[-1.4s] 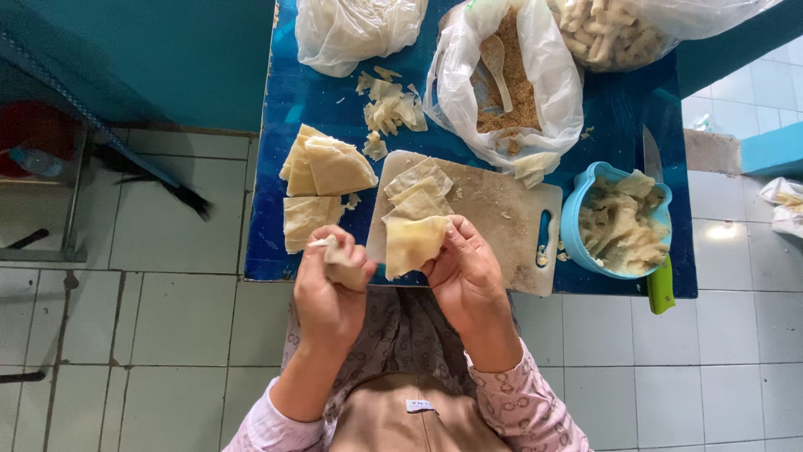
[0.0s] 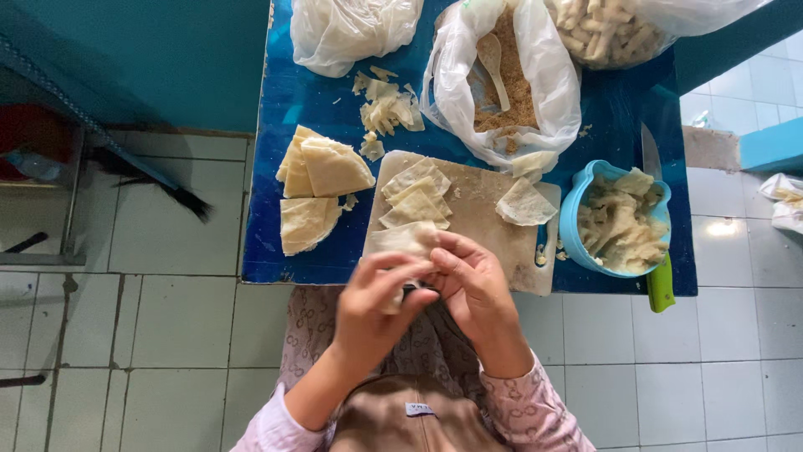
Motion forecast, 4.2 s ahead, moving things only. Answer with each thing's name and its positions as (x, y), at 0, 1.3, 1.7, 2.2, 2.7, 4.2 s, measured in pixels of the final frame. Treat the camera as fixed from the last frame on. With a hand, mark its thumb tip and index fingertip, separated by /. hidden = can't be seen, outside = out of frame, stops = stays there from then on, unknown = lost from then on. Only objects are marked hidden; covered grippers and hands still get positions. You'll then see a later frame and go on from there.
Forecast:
thin triangular pastry wrapper: hidden hidden hidden (478, 228) (414, 249) hidden
left hand: (424, 285)/(416, 256) (437, 258)/(432, 252) (494, 243)/(486, 240) (457, 243)/(456, 235) (395, 244)/(392, 235) (367, 227)/(397, 199)
right hand: (441, 250)/(426, 231) (476, 247)/(479, 236) (511, 226)/(519, 217) (515, 226)/(515, 216) (430, 236)/(442, 206) (431, 270)/(427, 259)

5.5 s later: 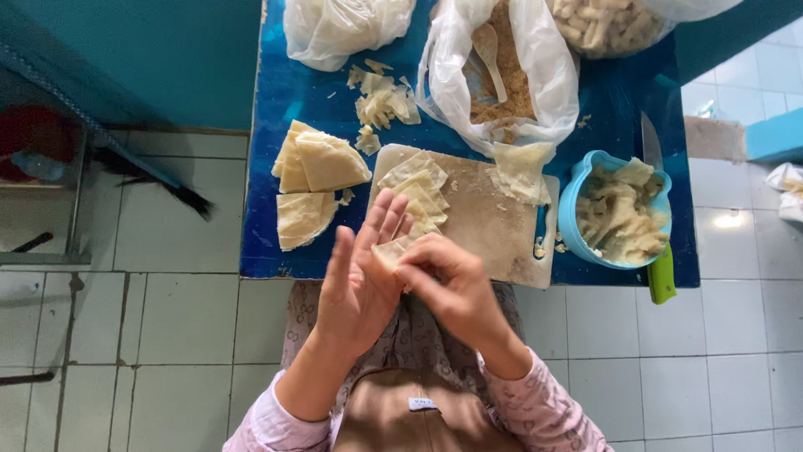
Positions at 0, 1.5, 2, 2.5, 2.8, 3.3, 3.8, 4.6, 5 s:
thin triangular pastry wrapper: hidden (346, 258) (404, 270) (409, 246) (402, 240) (402, 241) (402, 243) (410, 247) (414, 250)
thin triangular pastry wrapper: (393, 255) (432, 241) (408, 229) hidden hidden hidden hidden hidden hidden
torn pastry wrapper piece: hidden hidden hidden hidden hidden hidden hidden (418, 275) (554, 235)
left hand: (349, 228)/(389, 191) (348, 264)/(363, 244) (391, 263)/(385, 252) (403, 229)/(384, 213) (376, 241)/(364, 231) (372, 237)/(397, 214) (372, 240)/(396, 206) (404, 266)/(409, 218) (423, 283)/(423, 257)
right hand: (401, 272)/(401, 262) (441, 251)/(441, 228) (424, 266)/(423, 254) (423, 235)/(431, 232) (426, 237)/(429, 231) (412, 267)/(410, 254) (412, 270)/(414, 254) (429, 283)/(423, 279) (559, 241)/(567, 233)

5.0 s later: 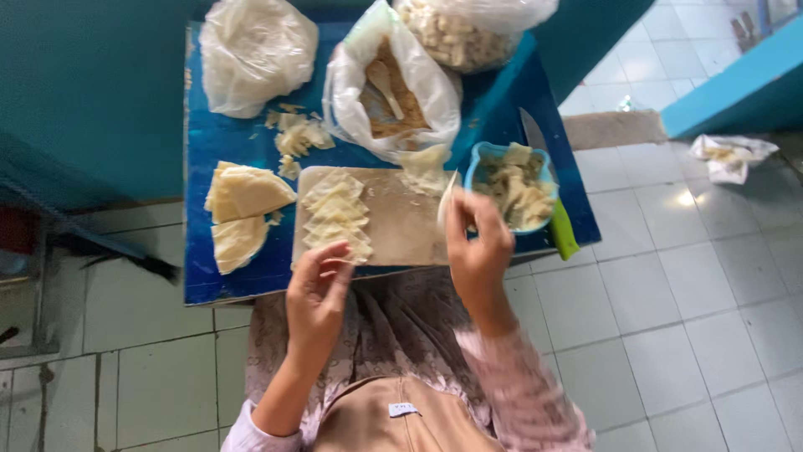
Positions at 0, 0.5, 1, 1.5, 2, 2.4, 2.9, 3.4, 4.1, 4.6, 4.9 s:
left hand: (350, 267)/(346, 245) (293, 261)/(288, 242) (289, 257)/(283, 239) (289, 240)/(284, 223) (317, 234)/(310, 209) (318, 233)/(310, 207) (317, 234)/(309, 207) (326, 220)/(319, 186) (321, 237)/(319, 203) (320, 235)/(318, 202) (322, 228)/(318, 194)
right hand: (453, 207)/(457, 199) (539, 237)/(533, 205) (547, 220)/(539, 220) (473, 224)/(454, 211) (381, 230)/(335, 212) (373, 216)/(331, 200) (381, 210)/(331, 196) (381, 207)/(330, 193) (522, 247)/(518, 226) (494, 241)/(497, 228) (469, 229)/(456, 209)

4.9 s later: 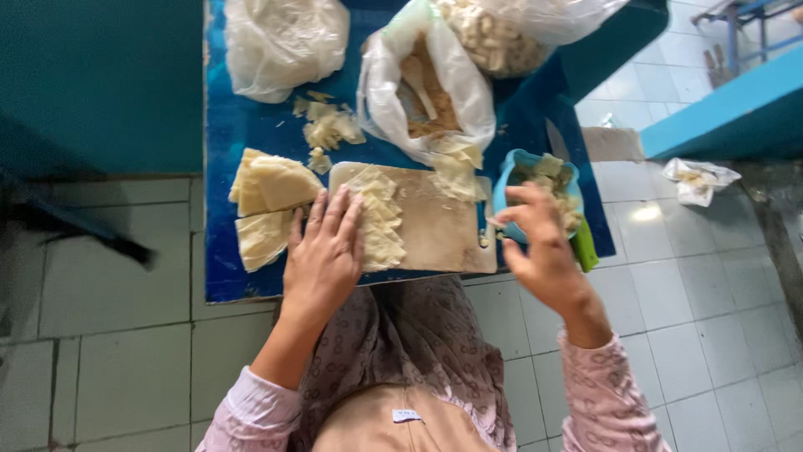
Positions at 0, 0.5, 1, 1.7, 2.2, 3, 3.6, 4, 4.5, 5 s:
small cream plastic spoon: (418, 83) (418, 83) (418, 83) (418, 83) (418, 83) (418, 83) (417, 75) (428, 107) (429, 103) (445, 103)
right hand: (506, 244)/(497, 223) (420, 218)/(373, 191) (417, 206)/(363, 192) (410, 180)/(370, 161) (524, 247)/(518, 207) (505, 227)/(505, 214) (433, 93)/(438, 84) (448, 101)/(444, 97) (463, 100)/(454, 96) (447, 132)/(452, 99)

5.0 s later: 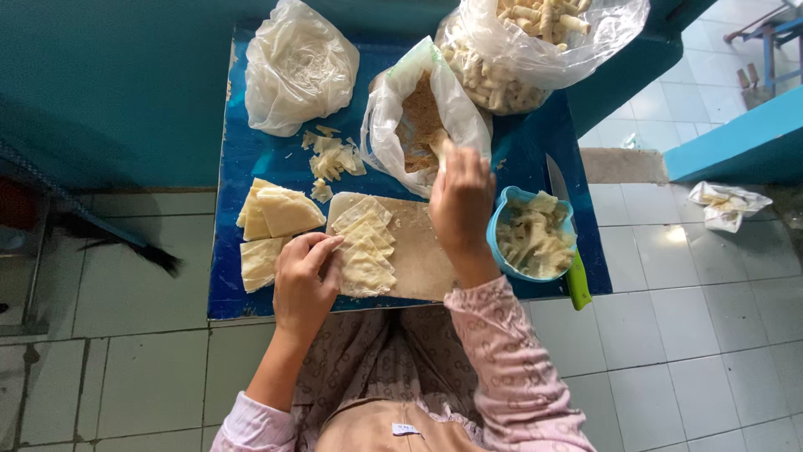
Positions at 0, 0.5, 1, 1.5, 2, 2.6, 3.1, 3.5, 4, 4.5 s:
small cream plastic spoon: (439, 144) (438, 158) (438, 158) (437, 156) (418, 149) (440, 162) (443, 283) (444, 286) (440, 283) (454, 192)
thin triangular pastry wrapper: (366, 277) (366, 277) (421, 275) stops
left hand: (338, 256)/(339, 241) (347, 252)/(340, 251) (345, 254)/(339, 252) (387, 283)/(377, 273) (405, 284)/(394, 284) (402, 279)/(394, 280) (398, 282)/(394, 277) (401, 283)/(397, 276) (405, 285)/(401, 278) (410, 285)/(404, 280)
right hand: (440, 172)/(444, 142) (392, 276)/(397, 247) (445, 269)/(449, 245) (432, 182)/(446, 184) (439, 144)/(436, 140) (478, 168)/(471, 164) (489, 288)/(481, 282) (482, 298)/(479, 290) (485, 300)/(479, 290) (497, 211)/(495, 207)

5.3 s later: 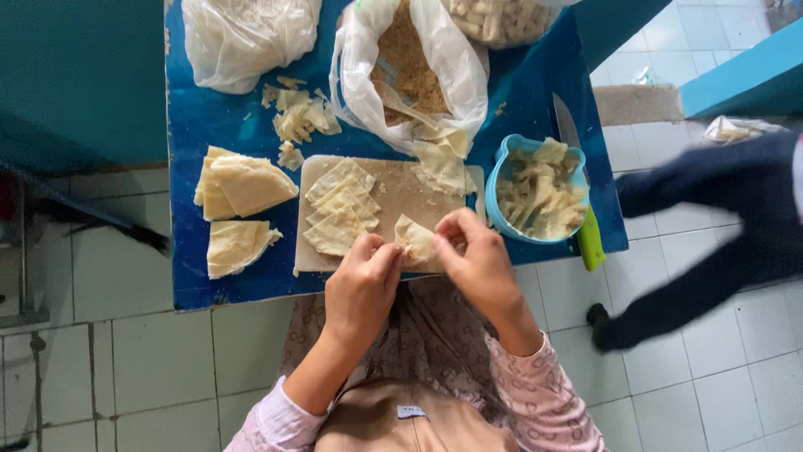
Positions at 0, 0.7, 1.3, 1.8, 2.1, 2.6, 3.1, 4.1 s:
left hand: (403, 254)/(397, 254) (405, 254)/(399, 251) (400, 257)/(404, 241) (400, 274)/(401, 249) (396, 274)/(403, 247) (404, 259)/(400, 251) (395, 263)/(396, 247) (391, 262)/(390, 251)
right hand: (437, 237)/(441, 231) (422, 251)/(431, 234) (416, 251)/(419, 224) (430, 266)/(422, 251) (420, 256)/(422, 246) (413, 247)/(424, 244) (427, 262)/(418, 244) (421, 256)/(423, 249)

